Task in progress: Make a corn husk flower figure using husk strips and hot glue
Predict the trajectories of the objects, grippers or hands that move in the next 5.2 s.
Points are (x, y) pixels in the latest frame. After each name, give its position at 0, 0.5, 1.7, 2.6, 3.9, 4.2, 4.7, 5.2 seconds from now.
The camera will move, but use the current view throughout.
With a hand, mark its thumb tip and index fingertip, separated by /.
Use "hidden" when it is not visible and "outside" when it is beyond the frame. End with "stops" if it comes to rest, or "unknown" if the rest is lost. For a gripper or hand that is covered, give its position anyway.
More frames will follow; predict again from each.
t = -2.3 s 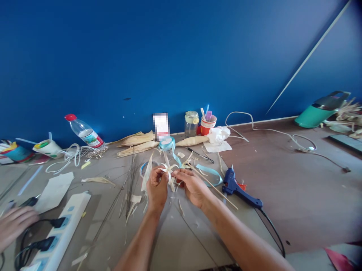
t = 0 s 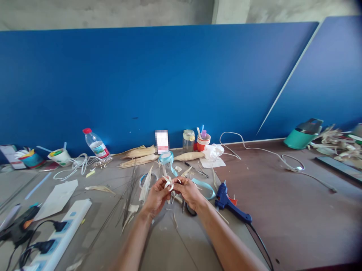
corn husk flower on wire stem: (170, 184) (175, 179) (181, 175) (184, 170) (187, 164) (186, 165) (182, 179) (180, 179)
corn husk flower on wire stem: hidden hidden hidden hidden (167, 165) (169, 166) (171, 171) (173, 171)
left hand: (172, 187)/(170, 182) (173, 186)/(172, 188) (148, 178)/(149, 176) (160, 183)/(162, 180) (165, 182)/(165, 179) (166, 183)/(166, 182) (167, 187)/(166, 186) (169, 188)/(171, 184)
right hand: (171, 185)/(172, 187) (174, 178)/(176, 182) (178, 177)/(178, 179) (182, 174)/(180, 177) (185, 169)/(185, 173) (184, 170)/(185, 174) (179, 178)/(175, 185) (177, 180)/(174, 188)

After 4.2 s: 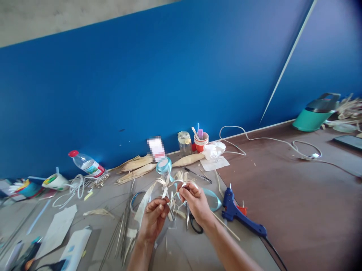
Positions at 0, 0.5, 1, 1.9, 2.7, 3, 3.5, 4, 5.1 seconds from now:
corn husk flower on wire stem: (182, 181) (177, 205) (176, 202) (186, 177) (178, 184) (187, 176) (191, 175) (188, 175) (171, 192)
corn husk flower on wire stem: (164, 183) (166, 188) (168, 188) (155, 179) (159, 180) (156, 179) (156, 180) (153, 178) (145, 192)
left hand: (163, 205)/(163, 203) (163, 210)/(164, 208) (166, 211)/(168, 204) (156, 202)/(159, 193) (162, 200)/(162, 193) (161, 200)/(161, 193) (159, 199)/(160, 192) (157, 198)/(156, 192) (145, 196)/(143, 190)
right hand: (180, 188)/(181, 193) (173, 205)/(169, 214) (172, 204)/(170, 215) (189, 185)/(185, 186) (182, 192)/(179, 183) (189, 184)/(189, 175) (191, 182)/(191, 176) (188, 183)/(189, 176) (173, 200)/(172, 192)

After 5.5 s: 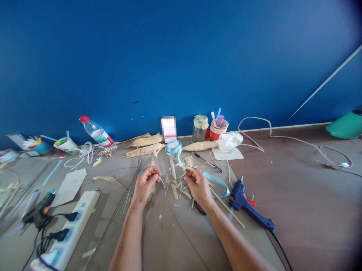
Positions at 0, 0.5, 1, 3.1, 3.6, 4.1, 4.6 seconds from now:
corn husk flower on wire stem: (184, 169) (185, 165) (188, 168) (172, 188) (194, 163) (190, 166) (185, 168)
corn husk flower on wire stem: (154, 162) (168, 161) (174, 165) (170, 165) (172, 163) (174, 164) (176, 168)
left hand: (159, 174)/(158, 168) (170, 182)/(171, 171) (173, 184)/(175, 173) (171, 182)/(173, 176) (172, 184)/(174, 175) (174, 185)/(176, 177) (182, 187)/(182, 185)
right hand: (185, 177)/(184, 172) (188, 174)/(187, 169) (192, 179)/(195, 157) (183, 198)/(178, 168) (195, 171)/(197, 162) (190, 174)/(192, 164) (185, 175)/(188, 170)

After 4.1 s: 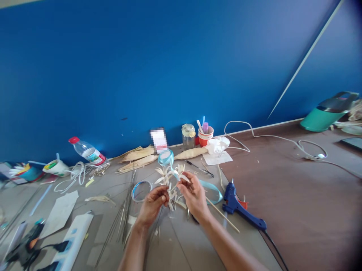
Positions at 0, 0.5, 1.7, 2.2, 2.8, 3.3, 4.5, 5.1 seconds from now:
corn husk flower on wire stem: (180, 176) (176, 178) (164, 179) (157, 175) stops
small corn husk strip bundle on wire: hidden hidden hidden (160, 192) (160, 192) (160, 192) (165, 190) (166, 187)
left hand: (166, 197)/(168, 189) (174, 198)/(174, 196) (164, 183)/(164, 185) (157, 183)/(155, 186) (155, 180)/(156, 180) (146, 177)/(145, 168) (155, 196)/(161, 194) (162, 186)/(162, 184)
right hand: (180, 184)/(182, 174) (176, 186)/(179, 180) (174, 190)/(176, 177) (170, 209)/(173, 207) (175, 199)/(176, 203) (180, 190)/(177, 194) (172, 199)/(170, 201) (174, 192)/(172, 194)

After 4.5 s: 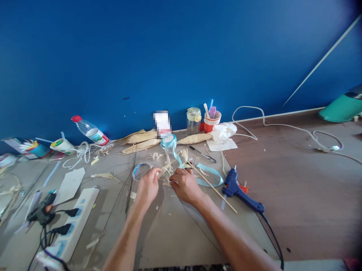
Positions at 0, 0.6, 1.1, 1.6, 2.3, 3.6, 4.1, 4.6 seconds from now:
black-handled scissors: (188, 170) (188, 170) (188, 170) (188, 170) (192, 179) (215, 168) (179, 173) (180, 170)
left hand: (157, 176)/(163, 174) (164, 167)/(164, 165) (165, 166)/(167, 166) unknown
right hand: (173, 179)/(171, 181) (175, 173)/(174, 174) (180, 169)/(178, 165) (194, 170)/(190, 169) (196, 185)/(193, 178) (228, 174)/(221, 169) (185, 175)/(183, 174) (176, 175)/(173, 167)

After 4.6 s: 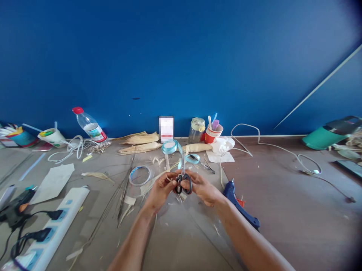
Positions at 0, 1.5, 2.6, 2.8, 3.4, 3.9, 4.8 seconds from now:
small corn husk strip bundle on wire: (171, 179) (175, 179) (168, 172) stops
black-handled scissors: (183, 178) (194, 172) (179, 188) stops
left hand: (177, 181)/(179, 177) (175, 180)/(176, 177) (169, 174)/(168, 175) stops
right hand: (182, 182)/(178, 173) (189, 174)/(191, 165) (177, 194)/(175, 183) (178, 195)/(174, 187) (178, 196)/(177, 193) (177, 196)/(174, 191) (178, 195)/(174, 190)

